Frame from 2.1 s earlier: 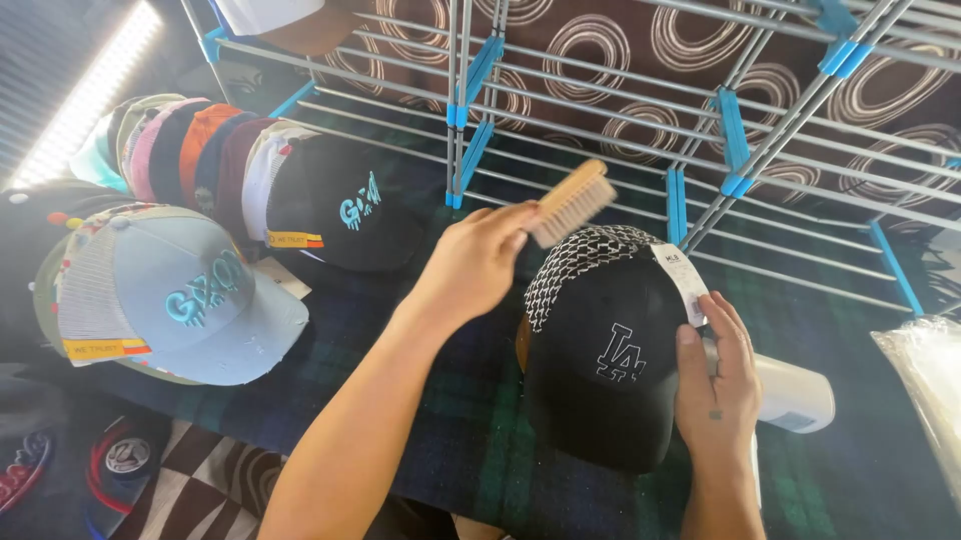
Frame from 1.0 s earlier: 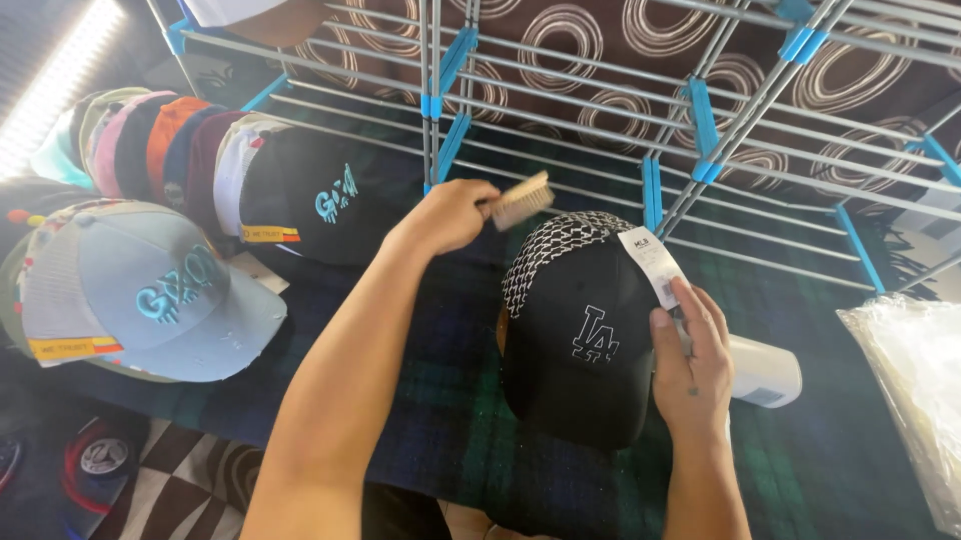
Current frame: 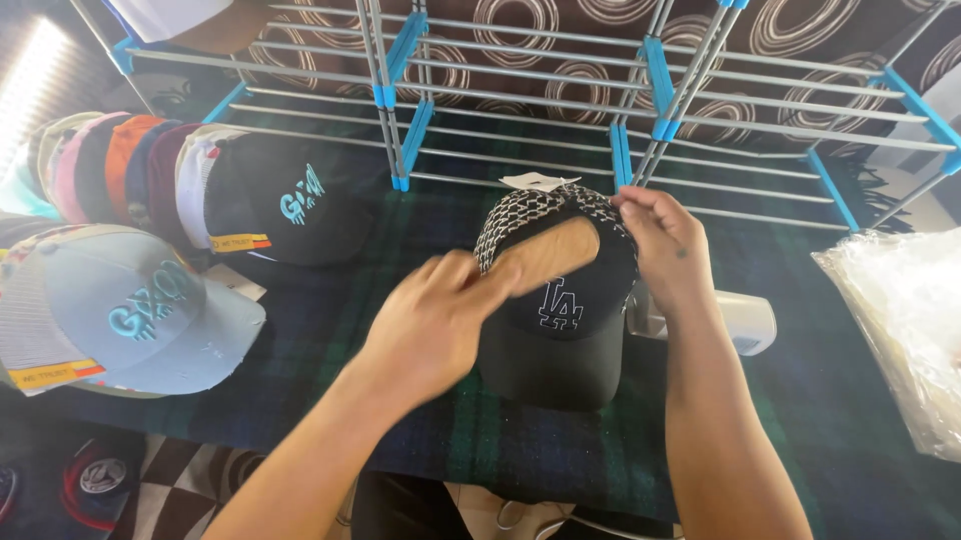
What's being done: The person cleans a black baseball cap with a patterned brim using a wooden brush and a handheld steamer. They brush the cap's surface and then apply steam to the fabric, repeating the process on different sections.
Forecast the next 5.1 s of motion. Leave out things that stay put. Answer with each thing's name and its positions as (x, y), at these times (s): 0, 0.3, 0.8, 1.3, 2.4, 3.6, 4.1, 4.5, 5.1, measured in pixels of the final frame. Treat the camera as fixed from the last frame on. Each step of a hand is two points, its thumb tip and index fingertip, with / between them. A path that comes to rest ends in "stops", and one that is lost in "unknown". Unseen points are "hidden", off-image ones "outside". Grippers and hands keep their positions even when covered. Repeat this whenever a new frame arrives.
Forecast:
wooden brush: (526, 266) (479, 242) (523, 390) (579, 338) (494, 373) (564, 435) (661, 358) (658, 375) (592, 336)
left hand: (472, 300)/(519, 262) (440, 282)/(458, 252) (496, 439)/(493, 402) (502, 379)/(499, 354) (456, 372)/(515, 350) (486, 373)/(498, 346) (487, 378)/(491, 364) stops
right hand: (625, 204)/(619, 190) (656, 247)/(644, 235) (507, 455)/(518, 415) (613, 372)/(605, 336) (547, 401)/(510, 364) (602, 461)/(580, 425) (679, 401)/(684, 364) (675, 416)/(676, 382) (610, 370)/(613, 340)

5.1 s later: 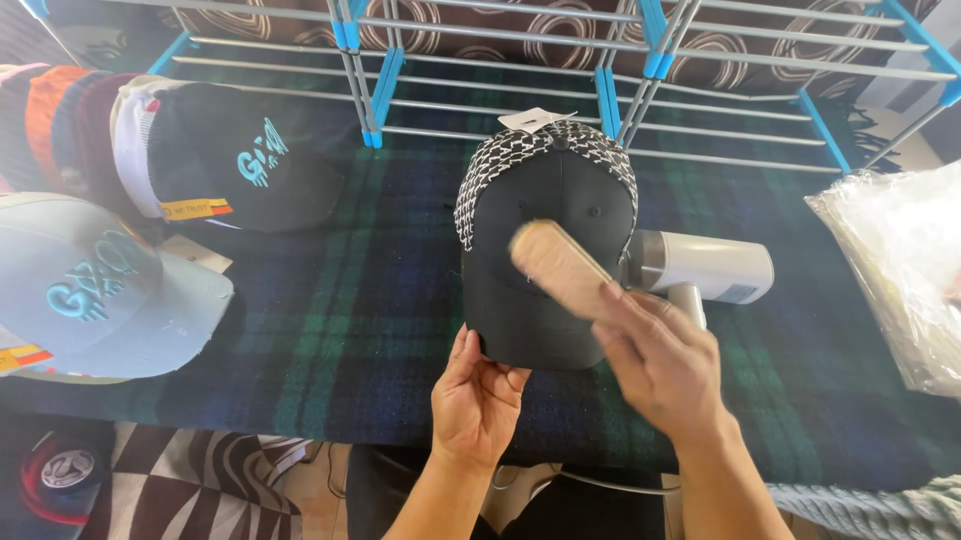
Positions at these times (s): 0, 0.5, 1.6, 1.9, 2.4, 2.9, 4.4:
wooden brush: (586, 289) (695, 152) (630, 155) (683, 130) (695, 161) (678, 244) (645, 235)
right hand: (605, 325)/(609, 292) (707, 200)/(723, 156) (666, 182)/(653, 158) (712, 161)/(703, 136) (710, 194)/(712, 168) (689, 273)/(685, 244) (662, 246)/(644, 241)

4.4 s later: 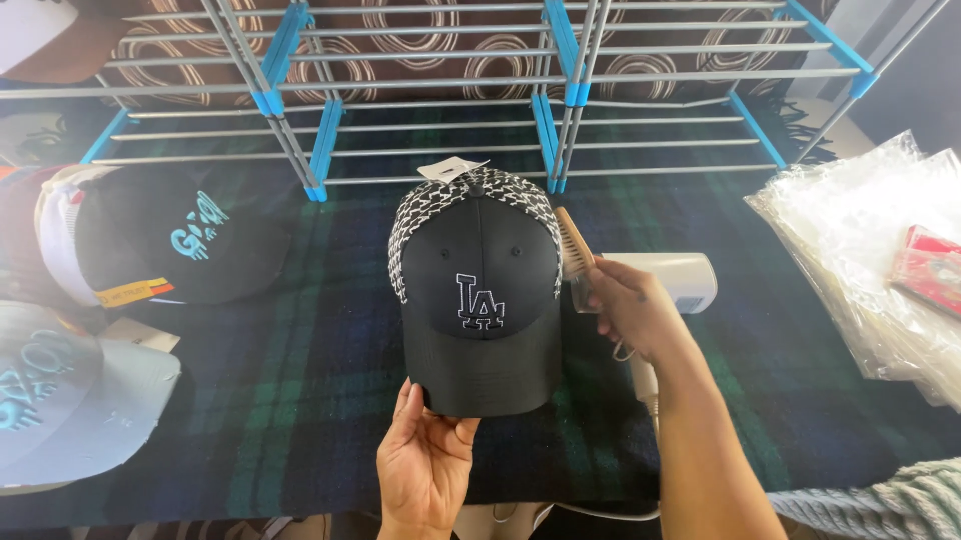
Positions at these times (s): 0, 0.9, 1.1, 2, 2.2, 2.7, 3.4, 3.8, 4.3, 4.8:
wooden brush: (581, 261) (537, 181) (560, 149) (524, 144) (509, 156) (555, 133) (566, 120) (581, 91) (485, 159) (507, 142)
white paper hang tag: (449, 170) (449, 170) (449, 170) (449, 170) (449, 170) (491, 159) (512, 157) (499, 126) (507, 225) (508, 221)
left hand: (415, 391)/(420, 377) (421, 389)/(423, 376) (420, 389)/(425, 372) (414, 385)/(420, 359) (395, 365)/(355, 327) (449, 135)/(414, 147) (497, 164)/(476, 117) (479, 127)/(476, 57) (493, 265)/(511, 230) (495, 264)/(509, 228)
right hand: (597, 271)/(582, 266) (565, 212)/(549, 215) (582, 151)/(573, 151) (543, 143)/(538, 141) (526, 159)/(519, 160) (576, 137)/(564, 126) (586, 124)/(580, 112) (602, 98)/(595, 86) (501, 153)/(494, 151) (526, 141)/(517, 128)

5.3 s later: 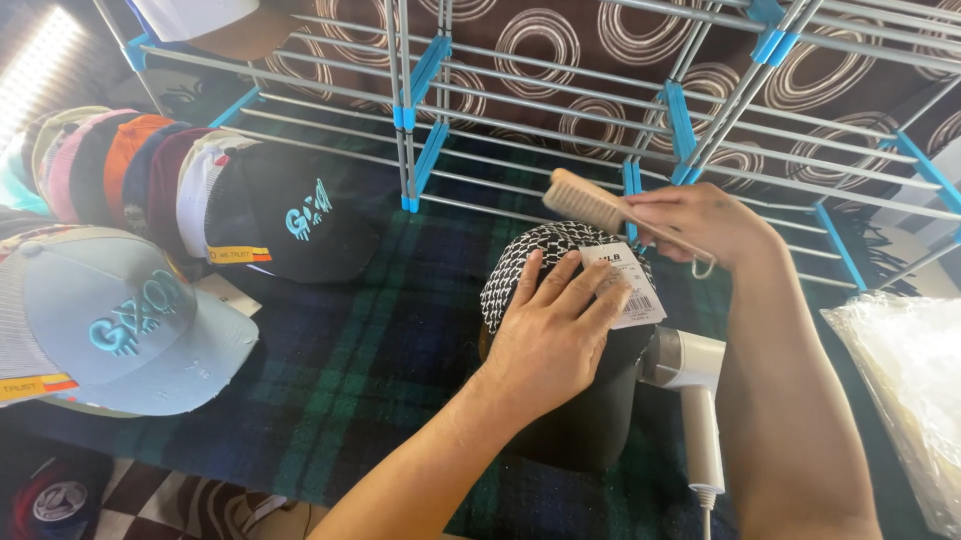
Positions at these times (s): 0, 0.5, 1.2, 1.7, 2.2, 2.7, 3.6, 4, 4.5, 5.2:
wooden brush: (613, 212) (649, 242) (620, 183) (551, 222) (498, 213) (513, 183) (503, 229) (534, 213) (480, 263) (508, 384)
white paper hang tag: (623, 285) (619, 286) (641, 303) (641, 303) (641, 303) (545, 232) (581, 284) (596, 287) (600, 285) (611, 264)
left hand: (606, 320)/(623, 289) (602, 321)/(617, 291) (642, 219)/(624, 178) (545, 224)/(548, 221) (485, 214)/(486, 205) (500, 188)/(505, 175) (486, 233)/(489, 248) (528, 227)/(518, 224) (476, 287)/(465, 255) (490, 410)/(495, 378)
right hand: (631, 215)/(623, 205) (674, 254)/(665, 241) (610, 268)/(621, 242) (584, 352)/(589, 330) (588, 338)/(595, 320) (586, 266)/(572, 250) (595, 299)/(605, 264) (598, 305)/(609, 273) (609, 308)/(619, 271) (606, 298)/(630, 255)

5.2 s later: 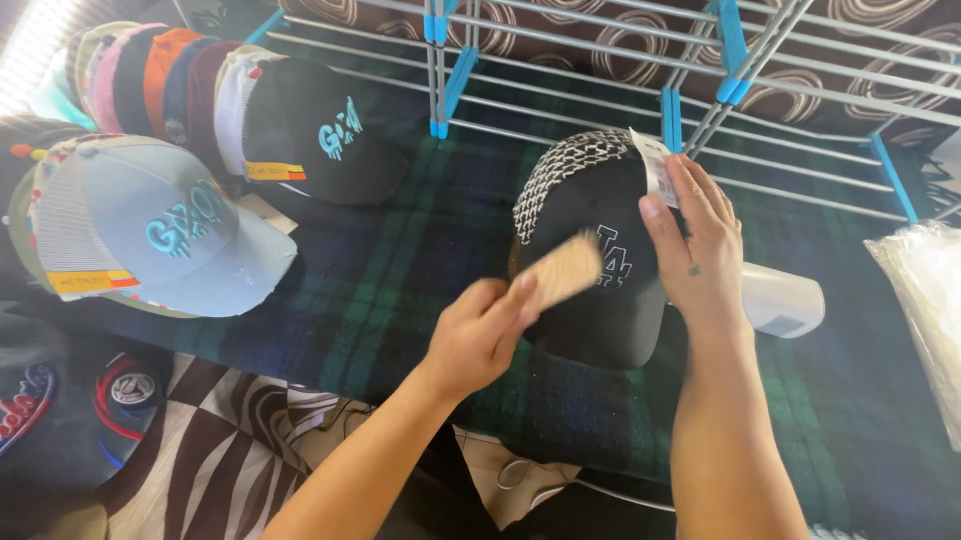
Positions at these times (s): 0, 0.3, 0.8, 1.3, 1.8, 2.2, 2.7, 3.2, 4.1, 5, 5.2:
wooden brush: (545, 283) (484, 272) (598, 392) (615, 434) (454, 310) (447, 289) (440, 307) stops
white handheld steamer: (766, 300) (766, 300) (766, 300) (766, 300) (758, 296) (761, 293) (823, 301) (489, 242) (602, 43) (453, 151) (447, 188)
white paper hang tag: (655, 165) (649, 168) (644, 170) (669, 182) stops
left hand: (523, 316)/(530, 285) (474, 289)/(478, 265) (573, 410)/(570, 394) (552, 447)/(608, 425) (442, 316)/(433, 284) (432, 300)/(430, 278) (600, 402)/(597, 356) (526, 326)/(526, 290) (550, 114)/(523, 95) (449, 224)/(437, 213) (442, 261)/(437, 254)
right hand: (647, 202)/(674, 159) (639, 209)/(665, 159) (639, 212)/(659, 159) (719, 224)/(739, 169) (706, 355)/(740, 349) (714, 356)/(763, 330) (675, 413)/(783, 343) (462, 378)/(510, 322) (643, 215)/(682, 176) (647, 221)/(707, 181) (648, 222)/(706, 181)

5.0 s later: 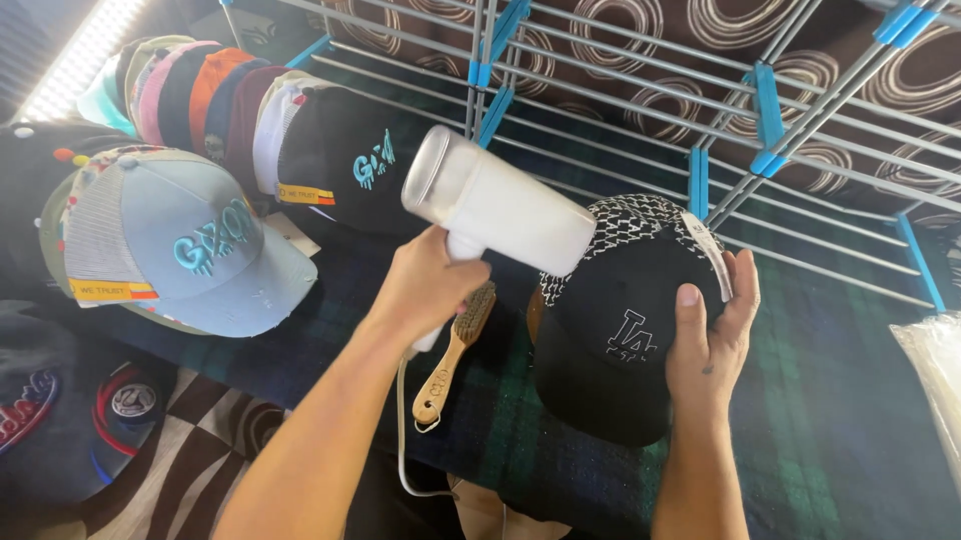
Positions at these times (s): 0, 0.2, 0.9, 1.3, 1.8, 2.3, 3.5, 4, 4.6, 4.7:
white handheld steamer: (499, 206) (487, 237) (469, 243) (645, 135) (622, 103) (536, 164) (693, 98) (603, 141) (744, 101) (764, 114)
left hand: (482, 272)/(468, 256) (469, 305)/(462, 296) (484, 309)/(451, 294) (586, 188)/(570, 166) (569, 135)/(573, 106) (504, 195)/(493, 199) (635, 117)/(628, 90) (563, 163)/(547, 166) (675, 109)/(662, 98) (692, 121)/(684, 100)
right hand: (683, 292)/(747, 257) (684, 292)/(747, 257) (689, 289)/(758, 254) (686, 290)/(767, 262) (696, 296)/(768, 263) (697, 291)/(763, 260) (696, 305)/(769, 269) (697, 306)/(769, 273) (695, 315)/(767, 285) (693, 316)/(766, 285)

